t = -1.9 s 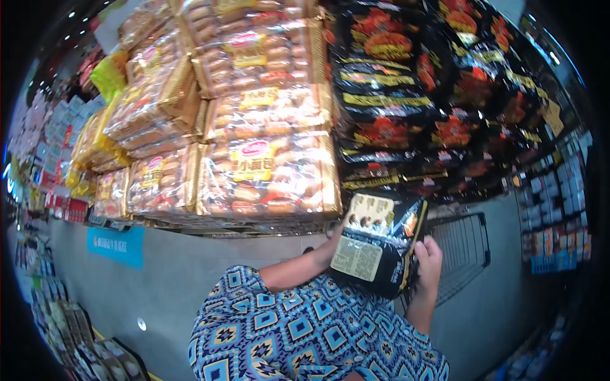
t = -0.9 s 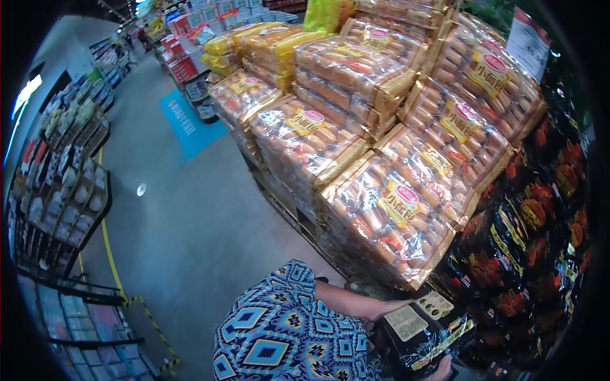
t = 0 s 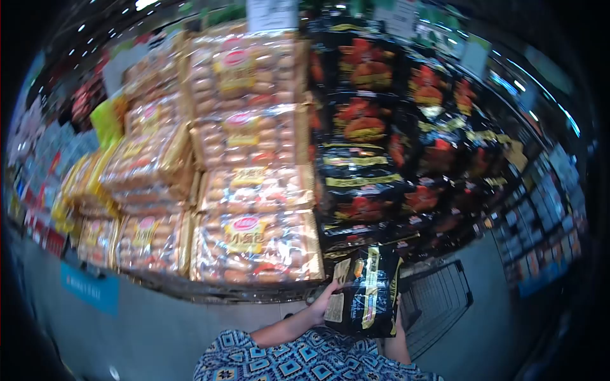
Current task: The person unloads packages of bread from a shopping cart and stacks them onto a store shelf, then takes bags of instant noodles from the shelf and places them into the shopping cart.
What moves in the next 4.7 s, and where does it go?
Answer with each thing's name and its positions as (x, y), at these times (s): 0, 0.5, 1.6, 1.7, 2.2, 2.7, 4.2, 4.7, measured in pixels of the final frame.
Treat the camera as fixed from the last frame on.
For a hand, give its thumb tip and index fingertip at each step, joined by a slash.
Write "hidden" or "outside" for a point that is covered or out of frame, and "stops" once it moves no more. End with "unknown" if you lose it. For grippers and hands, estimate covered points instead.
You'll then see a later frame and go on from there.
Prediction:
black instant noodle multipack: (364, 291) (382, 298) (398, 298) (392, 298) (400, 300) hidden (372, 288) (396, 294)
left hand: (337, 280)/(358, 286) (354, 286)/(361, 282) unknown
right hand: (405, 293)/(387, 286) (402, 294)/(383, 292) (412, 304)/(393, 302) (406, 297)/(391, 293) (402, 312)/(410, 296) (399, 308)/(399, 307) (398, 305)/(392, 306) (397, 315)/(393, 320)

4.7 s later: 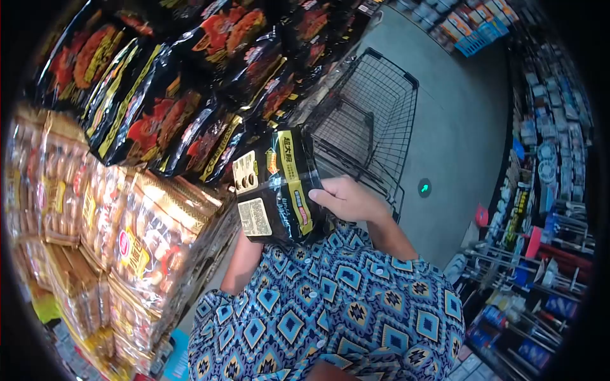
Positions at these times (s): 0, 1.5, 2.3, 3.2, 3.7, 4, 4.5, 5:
black instant noodle multipack: (278, 188) (341, 121) stops
right hand: (314, 195)/(318, 198) (343, 121)/(346, 126) (376, 140)/(373, 144) (117, 118)/(108, 115) (117, 101)/(109, 93) (110, 99)/(118, 89) (112, 103)/(120, 94) unknown

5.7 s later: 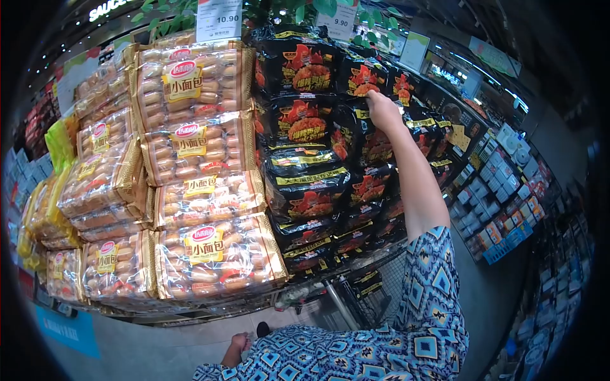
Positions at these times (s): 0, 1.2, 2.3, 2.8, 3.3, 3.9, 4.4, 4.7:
black instant noodle multipack: (369, 136) (400, 192) (343, 289) (344, 292) (422, 274) (399, 303) (379, 308) (379, 302)
left hand: (247, 332)/(249, 336) (281, 313)/(284, 320) (324, 268)/(335, 271) (322, 300)/(331, 305) (335, 278)/(342, 288) (257, 331)/(252, 334) (282, 324)/(279, 327) (267, 323)/(264, 326)
right hand: (371, 100)/(371, 98) (435, 154)/(435, 140) (402, 269)/(393, 270) (370, 297)/(361, 300) (430, 278)/(423, 279) (402, 302)/(400, 308) (376, 320)/(375, 323) (374, 311)/(371, 312)

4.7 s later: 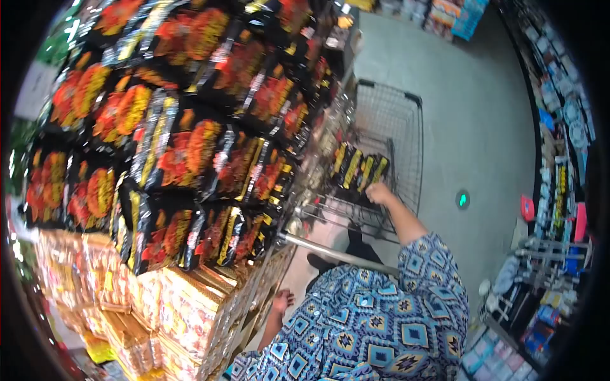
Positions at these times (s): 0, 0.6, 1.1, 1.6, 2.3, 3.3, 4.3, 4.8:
black instant noodle multipack: (160, 231) (160, 231) (160, 231) (160, 231) (146, 231) (269, 269) (282, 257) (281, 253)
left hand: (287, 288)/(289, 289) (284, 278)/(287, 279) (284, 287)/(288, 287) (288, 299)/(292, 299) (288, 300)/(292, 298) (262, 263)/(278, 257) (260, 251)/(274, 246) (254, 252)/(268, 246)
right hand: (368, 192)/(366, 195) (333, 205)/(336, 200) (315, 188)/(317, 187) (150, 201)/(145, 196) (116, 217)/(114, 213) (181, 324)/(177, 325) (285, 280)/(284, 270) (282, 269)/(282, 261)

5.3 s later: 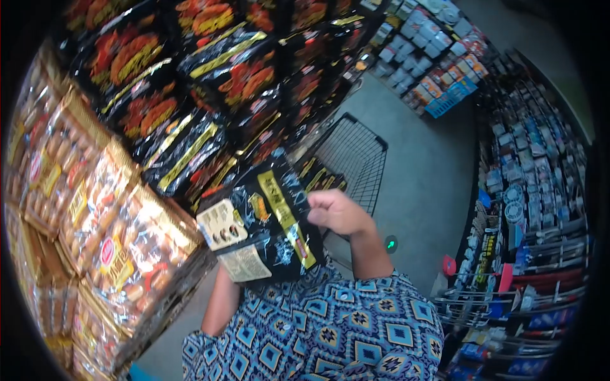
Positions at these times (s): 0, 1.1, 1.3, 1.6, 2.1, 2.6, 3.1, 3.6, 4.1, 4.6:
black instant noodle multipack: (262, 227) (293, 203) (328, 181) (359, 184) (323, 172) (311, 173) stops
left hand: (242, 210)/(259, 209) (239, 216)/(256, 217) (232, 230)/(246, 236) (225, 268)/(228, 270) (221, 273)/(223, 276) (224, 283)/(225, 284) (227, 267)/(228, 268) (223, 284)/(225, 286) (221, 288)/(224, 288) (222, 293)/(225, 294)
right hand: (307, 216)/(306, 218) (319, 189)/(313, 194) (345, 178)/(347, 192) (363, 171)/(364, 184) (326, 168)/(328, 179) (313, 175)/(312, 181) (314, 193)/(313, 197) (290, 119)/(289, 122) (216, 46)/(203, 42) (221, 34)/(219, 31)

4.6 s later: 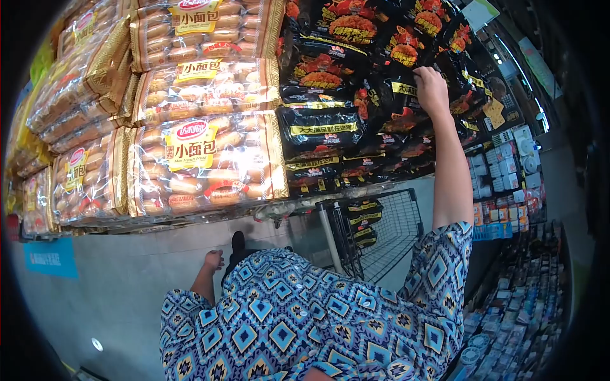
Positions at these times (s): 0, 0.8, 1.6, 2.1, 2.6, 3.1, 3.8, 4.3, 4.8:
black instant noodle multipack: (397, 103) (405, 162) (341, 227) (335, 229) (328, 224) (333, 221) (399, 239) (370, 240) (372, 239)
left hand: (222, 250)/(222, 253) (304, 219)/(312, 222) (313, 205)/(334, 213) (310, 208)/(330, 216) (312, 209)/(327, 215) (306, 223)/(316, 230) (258, 227)/(257, 232) (236, 235)/(233, 238) (243, 234)/(240, 237)
right hand: (417, 77)/(417, 73) (460, 141)/(457, 132) (388, 240)/(386, 233) (392, 225)/(394, 217) (367, 236)/(373, 240) (372, 244)/(363, 242) (404, 239)/(400, 245) (367, 240)/(367, 245) (373, 241)/(370, 244)

